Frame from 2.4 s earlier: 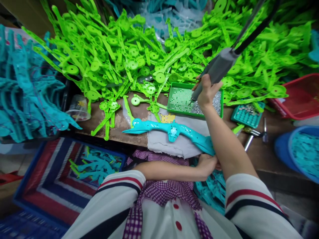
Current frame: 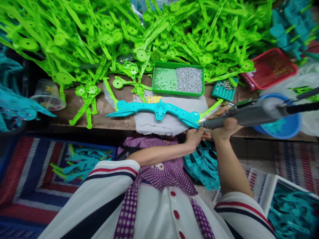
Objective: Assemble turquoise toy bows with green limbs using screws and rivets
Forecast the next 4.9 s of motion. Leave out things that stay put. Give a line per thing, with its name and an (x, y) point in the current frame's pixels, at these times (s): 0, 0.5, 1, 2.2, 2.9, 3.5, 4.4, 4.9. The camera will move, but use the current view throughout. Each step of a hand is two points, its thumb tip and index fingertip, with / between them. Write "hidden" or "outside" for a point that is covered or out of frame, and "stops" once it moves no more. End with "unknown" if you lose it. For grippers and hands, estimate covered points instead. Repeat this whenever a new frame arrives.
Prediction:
grey hanging electric screwdriver: (248, 114) (260, 68) outside stops
turquoise toy bow with green limbs: (160, 110) (160, 110) (159, 108) (154, 117) (159, 114) (152, 111) (156, 109) (156, 108)
left hand: (205, 127)/(208, 133) (199, 137)/(202, 136) (185, 124)/(193, 116) (179, 137)/(185, 134) (180, 132)/(187, 127) (173, 134)/(178, 129) (176, 129)/(183, 127) (178, 133)/(184, 127)
right hand: (230, 121)/(220, 113) (235, 77)/(222, 85) (193, 90)/(201, 77) (213, 120)/(202, 124) (190, 104)/(188, 111) (194, 143)/(189, 135) (219, 121)/(216, 109) (232, 114)/(238, 113)

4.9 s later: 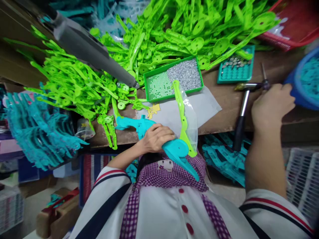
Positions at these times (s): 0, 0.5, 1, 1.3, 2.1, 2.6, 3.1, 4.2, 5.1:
turquoise toy bow with green limbs: (143, 126) (143, 125) (143, 126) (144, 126) (145, 126) (147, 125) (148, 120) (153, 116) (147, 119)
small manual screwdriver: (265, 80) (246, 157) (209, 158) (194, 162) (194, 159) (194, 159) (220, 126) hidden hidden
left hand: (171, 144)/(176, 137) (171, 143)/(174, 137) (170, 143)/(174, 138) (170, 142)/(174, 139) (173, 142)/(175, 138) (172, 139)/(175, 136) (180, 131)/(179, 122) (157, 128)/(158, 112) (152, 127)/(133, 114)
right hand: (259, 94)/(270, 89) (253, 157)/(242, 151) (213, 160)/(206, 160) (197, 165)/(192, 162) (201, 157)/(201, 163) (193, 160)/(201, 163) (218, 132)/(222, 136) (182, 102)/(190, 96) (185, 97)/(188, 90)

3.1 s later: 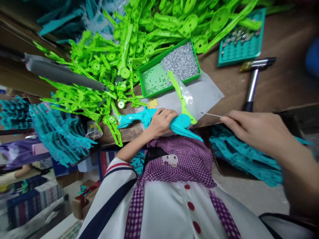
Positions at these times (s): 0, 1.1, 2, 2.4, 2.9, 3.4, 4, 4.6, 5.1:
grey hanging electric screwdriver: (62, 74) (62, 74) (62, 74) (83, 71) (85, 74) (177, 95) (179, 138) (174, 148) (151, 91)
turquoise toy bow with green limbs: (147, 117) (152, 113) (143, 117) (140, 119) (140, 119) (148, 114) (154, 111) (155, 111) (153, 114)
small manual screwdriver: (219, 117) hidden hidden (202, 112) stops
left hand: (179, 125)/(177, 116) (157, 124)/(156, 108) (150, 124)/(128, 113) (98, 78)/(41, 74) (96, 91)/(37, 59) (176, 124)/(178, 96) (179, 121)/(185, 108) (179, 120)/(185, 107) (185, 126)/(191, 110)
right hand: (217, 123)/(225, 127) (178, 94)/(187, 87) (175, 90)/(178, 81) (101, 89)/(100, 76) (111, 102)/(111, 85) (176, 98)/(178, 91) (185, 125)/(187, 107) (187, 128)/(187, 105) (175, 91)/(180, 80)

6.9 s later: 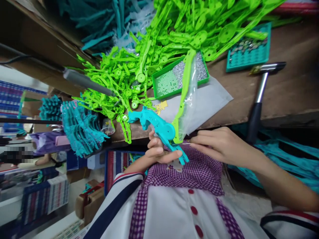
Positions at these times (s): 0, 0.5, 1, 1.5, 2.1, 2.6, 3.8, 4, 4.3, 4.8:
grey hanging electric screwdriver: (89, 83) (89, 83) (89, 83) (89, 83) (89, 83) (89, 83) (90, 84) (94, 85) (112, 76) (216, 60)
turquoise toy bow with green limbs: hidden (147, 116) (152, 116) (158, 115) (159, 114) (162, 115) (132, 114) (132, 114) (132, 114) (167, 109)
small manual screwdriver: (189, 143) (185, 147) (208, 134) (202, 100) (186, 110) (151, 111) (151, 111) (151, 111) hidden hidden
right hand: (194, 145)/(192, 147) (193, 149)/(194, 155) (212, 133)/(210, 136) (209, 100)/(213, 93) (224, 114)/(227, 115) (211, 91)/(223, 86) (121, 93)/(123, 85) (115, 93)/(112, 81) (130, 91)/(127, 75) (193, 79)/(196, 79)

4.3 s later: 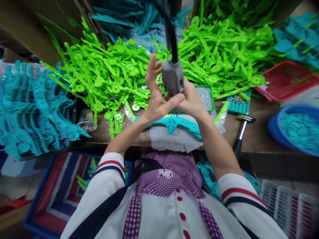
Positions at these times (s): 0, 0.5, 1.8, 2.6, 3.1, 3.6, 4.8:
grey hanging electric screwdriver: (173, 80) (266, 110) (254, 118) (268, 115) (237, 94) (186, 64) (112, 72)
right hand: (165, 98)/(167, 81) (240, 116)/(231, 113) (237, 124)/(228, 120) (243, 113)/(234, 112) (213, 103)/(211, 107) (157, 81)/(167, 79) (265, 94)/(271, 94)

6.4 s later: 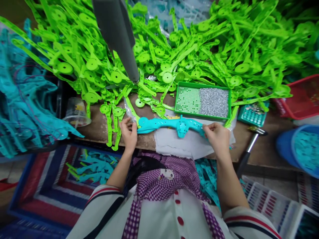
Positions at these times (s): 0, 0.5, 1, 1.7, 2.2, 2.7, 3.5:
turquoise toy bow with green limbs: (182, 126) (182, 127) (183, 137) (180, 135) (181, 134) (181, 137) (180, 126)
left hand: (135, 122)/(130, 119) (134, 120)/(128, 114) (129, 132)/(126, 128) (119, 128)/(125, 126) (120, 126)/(127, 125) (118, 123)/(125, 122) (103, 101)/(104, 98)
right hand: (203, 125)/(205, 130) (176, 142)/(174, 143) (152, 135)/(152, 134) (175, 147)/(172, 144) (227, 124)/(233, 122) (244, 119)/(245, 120) outside/(296, 138)

